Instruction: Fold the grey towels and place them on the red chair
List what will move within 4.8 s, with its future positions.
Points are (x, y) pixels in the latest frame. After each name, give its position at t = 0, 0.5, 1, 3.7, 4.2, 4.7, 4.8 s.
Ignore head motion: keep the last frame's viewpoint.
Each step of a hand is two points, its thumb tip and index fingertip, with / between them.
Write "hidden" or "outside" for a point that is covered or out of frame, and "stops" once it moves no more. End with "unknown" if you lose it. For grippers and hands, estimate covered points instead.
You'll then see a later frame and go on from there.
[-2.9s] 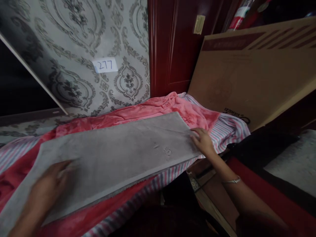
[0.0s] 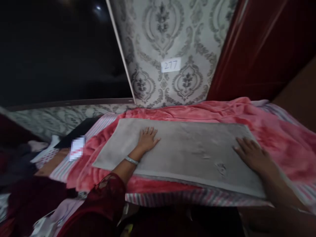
left hand: (160, 139)/(157, 130) (123, 132)/(120, 129) (122, 122)/(121, 126) (112, 136)/(115, 133) (111, 135)/(112, 133) (111, 139)/(109, 137) (114, 138)/(111, 134)

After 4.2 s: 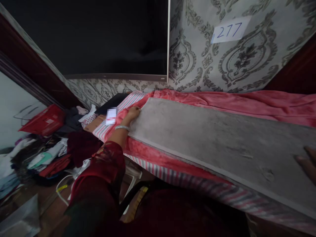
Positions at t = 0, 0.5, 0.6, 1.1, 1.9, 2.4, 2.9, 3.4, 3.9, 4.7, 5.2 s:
grey towel: (210, 138) (210, 138) (210, 136) (200, 133) (193, 133) (194, 134) (194, 134) (189, 132) stops
left hand: (139, 109)/(139, 107) (139, 112)/(136, 110) (141, 111)/(139, 107) (207, 136)/(213, 124) (206, 140)/(214, 130) (199, 127)/(200, 118) (178, 111)/(175, 105) (163, 98)/(157, 96) (178, 103)/(177, 98) unknown

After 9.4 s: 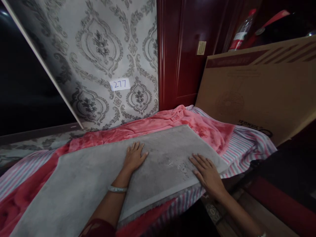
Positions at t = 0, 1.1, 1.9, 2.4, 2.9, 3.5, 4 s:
left hand: (146, 153)/(143, 144) (147, 153)/(144, 144) (147, 153)/(144, 145) (147, 153)/(144, 145) (147, 153)/(144, 145) (147, 153)/(143, 145) (106, 153)/(103, 146)
right hand: (193, 170)/(188, 159) (158, 144)/(156, 138) (173, 133)/(173, 128) (169, 134)/(169, 129) (176, 131)/(176, 128) (152, 144)/(151, 139) (153, 144)/(151, 139)

